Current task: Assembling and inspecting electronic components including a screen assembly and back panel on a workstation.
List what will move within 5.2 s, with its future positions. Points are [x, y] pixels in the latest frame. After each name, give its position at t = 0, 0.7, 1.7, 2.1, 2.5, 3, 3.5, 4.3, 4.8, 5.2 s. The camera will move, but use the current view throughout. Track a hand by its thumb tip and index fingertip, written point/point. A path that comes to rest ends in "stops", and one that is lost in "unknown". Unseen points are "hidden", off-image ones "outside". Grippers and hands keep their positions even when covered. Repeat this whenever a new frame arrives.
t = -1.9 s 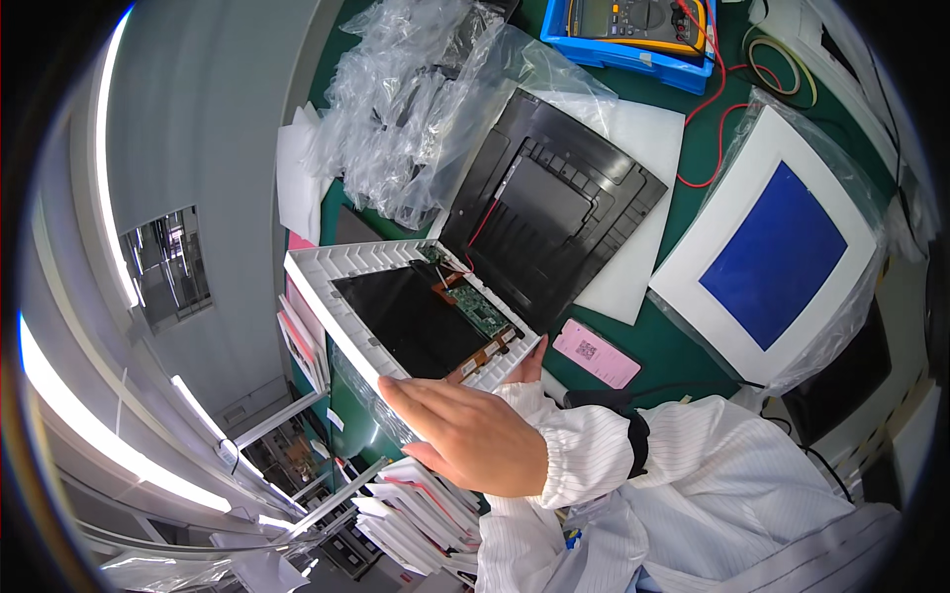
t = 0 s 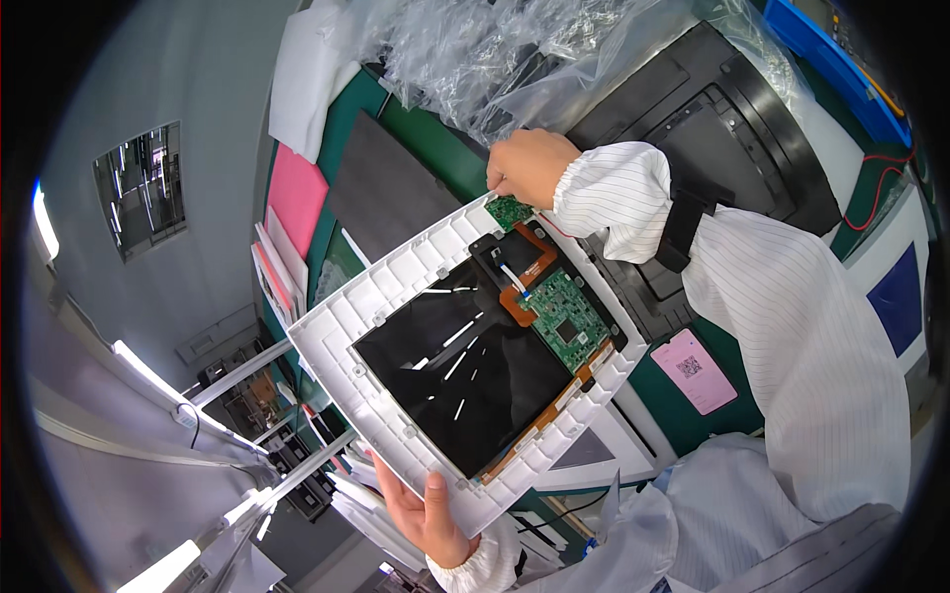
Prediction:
white-framed screen assembly with red display: [468, 360] [463, 358] [457, 360] [453, 362] [455, 362] [454, 361] [455, 360] [467, 351] [475, 360] [478, 380]
left hand: [434, 470]/[383, 439] [433, 471]/[383, 445] [441, 475]/[381, 449] [450, 472]/[383, 446] [452, 471]/[385, 443] [453, 471]/[387, 442] [452, 469]/[387, 442] [435, 460]/[383, 426] [444, 468]/[383, 419] [448, 472]/[378, 417]
right hand: [507, 188]/[504, 181] [499, 192]/[504, 185] [504, 187]/[506, 181] [508, 184]/[511, 180] [509, 182]/[511, 178] [507, 182]/[511, 177] [507, 182]/[511, 179] [630, 96]/[603, 60] [815, 260]/[814, 209] [834, 341]/[836, 296]

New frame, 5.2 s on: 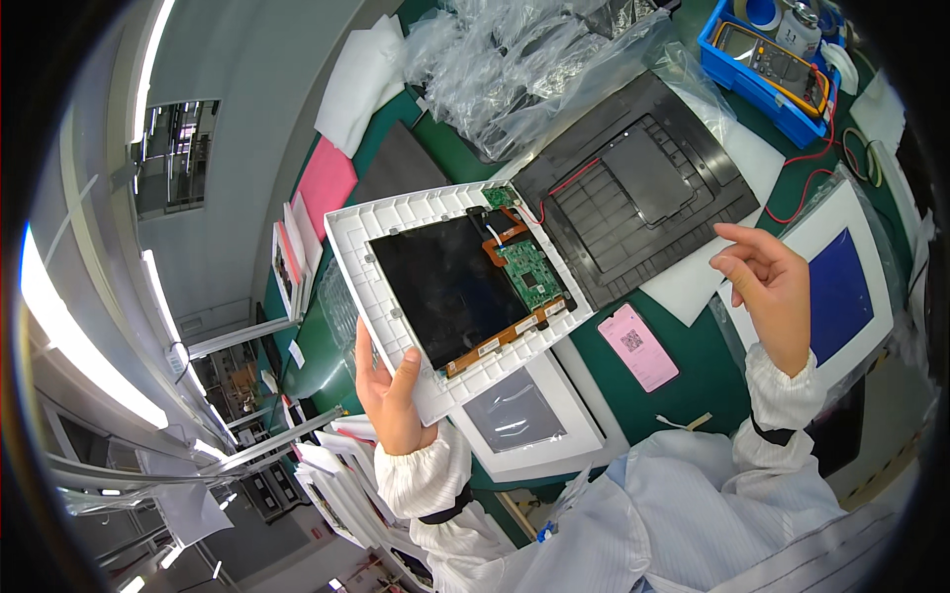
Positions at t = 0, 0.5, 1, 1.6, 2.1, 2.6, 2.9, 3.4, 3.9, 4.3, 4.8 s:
white-framed screen assembly with red display: [453, 289] [454, 291] [569, 218] [631, 185] [632, 189] [632, 190] [633, 189] [632, 186] [622, 185] stops
clear protective screen film: hidden hidden [562, 251] [624, 210] [627, 212] [625, 216] [627, 213] [627, 208] [618, 210] stops
left hand: [418, 352]/[374, 314] [429, 342]/[373, 298] [505, 333]/[469, 286] [572, 298]/[554, 282] [563, 291]/[537, 277] [589, 285]/[559, 262] [590, 285]/[562, 258] [599, 285]/[567, 258] [597, 288]/[566, 260] stops
right hand: [724, 263]/[719, 230] [703, 300]/[696, 269] [681, 197]/[648, 165] [734, 178]/[733, 152] [721, 167]/[736, 142] [709, 165]/[726, 131] [716, 162]/[732, 133] [712, 153]/[724, 120] [704, 150]/[705, 107] [693, 150]/[695, 102] [694, 122]/[701, 117]

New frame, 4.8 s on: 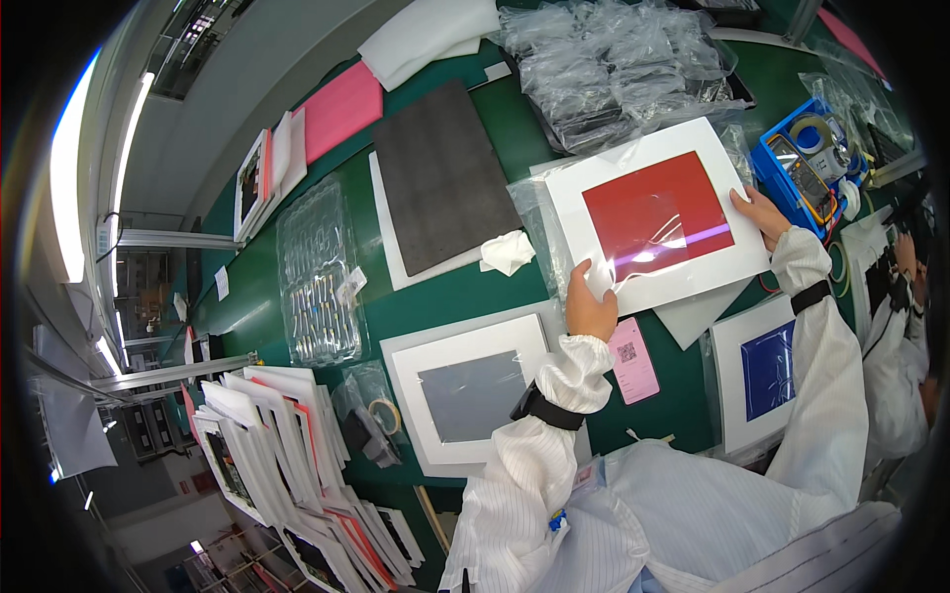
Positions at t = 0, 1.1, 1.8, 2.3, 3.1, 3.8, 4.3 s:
white-framed screen assembly with red display: [658, 216] [764, 263] [869, 357] [843, 412] [825, 460] [804, 437] [724, 410]
large clear plastic bag: [537, 230] [600, 222] [583, 203] [534, 219] [656, 175] [678, 183] [678, 183]
clear protective screen film: [646, 234] [744, 278] [848, 349] [823, 403] [803, 455] [781, 437] [649, 440]
left hand: [605, 293]/[587, 263] [591, 248]/[596, 251] [483, 228]/[494, 223] [425, 241]/[454, 145] [608, 228]/[585, 232] [715, 355]/[705, 323] [588, 430]/[586, 421]
right hand: [730, 192]/[730, 192] [865, 299]/[868, 270] unknown

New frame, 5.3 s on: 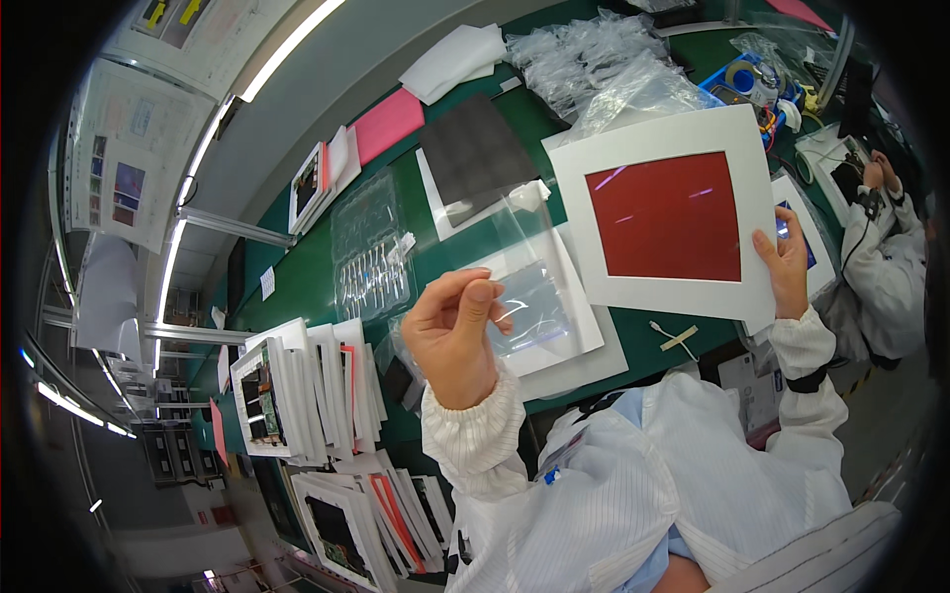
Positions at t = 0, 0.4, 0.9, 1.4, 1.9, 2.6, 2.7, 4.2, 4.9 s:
white-framed screen assembly with red display: [667, 216] [620, 237] [612, 243] [631, 260] [627, 272] [708, 253] [710, 253] [662, 292] [474, 316]
clear protective screen film: [527, 267] [610, 226] [606, 242] [618, 258] [618, 267] [704, 249] [706, 249] [654, 279] hidden
white-framed screen assembly with gray display: [522, 308] [522, 308] [522, 308] [522, 308] [522, 308] [534, 318] [534, 317] [464, 175] [473, 176]
left hand: [471, 283]/[473, 271] [528, 235]/[537, 225] [531, 250]/[531, 249] [546, 271]/[516, 254] [643, 284]/[606, 241] [466, 329]/[469, 357] [465, 329]/[469, 357] [404, 203]/[419, 210] [432, 299]/[461, 294]
right hand: [756, 231]/[766, 214] [715, 240]/[723, 222] [707, 243]/[715, 225] [725, 253]/[733, 234] [718, 272]/[726, 254] [790, 279]/[797, 268] [791, 281]/[798, 270] [736, 319]/[754, 312] [466, 342]/[465, 305]

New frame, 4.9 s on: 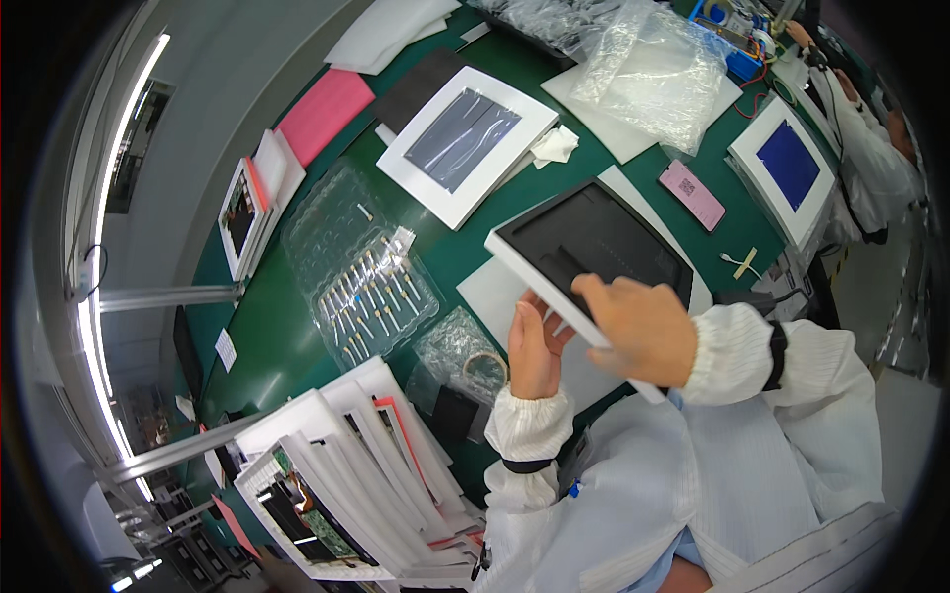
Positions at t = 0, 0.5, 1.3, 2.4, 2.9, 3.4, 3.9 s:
white-framed screen assembly with red display: [572, 304] [583, 302] [579, 296] [591, 308] [600, 307] stops
black plastic back panel: [601, 255] [584, 294] [580, 294] [592, 301] [599, 301] [598, 296] [650, 270]
left hand: [519, 299]/[544, 280] [509, 343]/[518, 335] [531, 346]/[508, 341] [529, 351]/[504, 342] [528, 345]/[509, 343] [550, 350]/[526, 341] [644, 352]/[609, 311]
right hand: [602, 340]/[592, 291] [549, 373]/[545, 347] [638, 239]/[641, 221] [653, 246]/[657, 226] [658, 243]/[658, 220] [667, 236]/[666, 212] [662, 222]/[651, 203]

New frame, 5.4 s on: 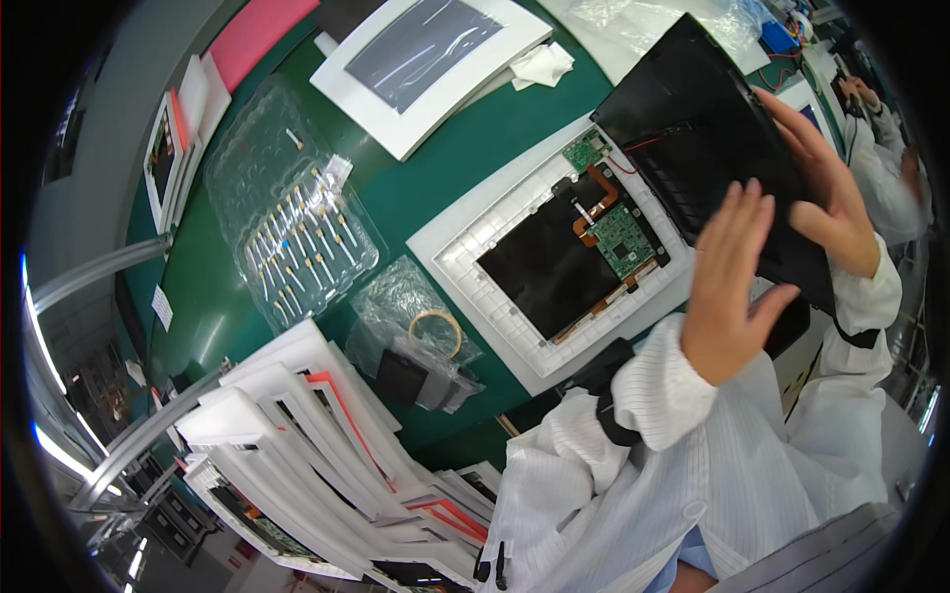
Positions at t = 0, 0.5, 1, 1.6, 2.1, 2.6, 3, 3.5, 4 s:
black plastic back panel: [712, 156] [740, 154] [734, 150] [732, 156] [734, 153] [722, 150] [719, 154] [719, 157] [723, 163]
left hand: [776, 285]/[760, 200] [597, 167]/[582, 132] [600, 162]/[586, 131] [593, 153]/[587, 131] [581, 150]/[571, 125] [462, 314]/[450, 295] [489, 341]/[471, 322] [514, 311]/[492, 291] [574, 208]/[564, 205]
right hand: [802, 195]/[760, 99] [775, 193]/[752, 114] [771, 188]/[751, 111] [768, 192]/[745, 114] [773, 191]/[752, 113] [808, 166]/[797, 108] [807, 157]/[799, 106] [802, 152]/[793, 102] [794, 166]/[778, 113]

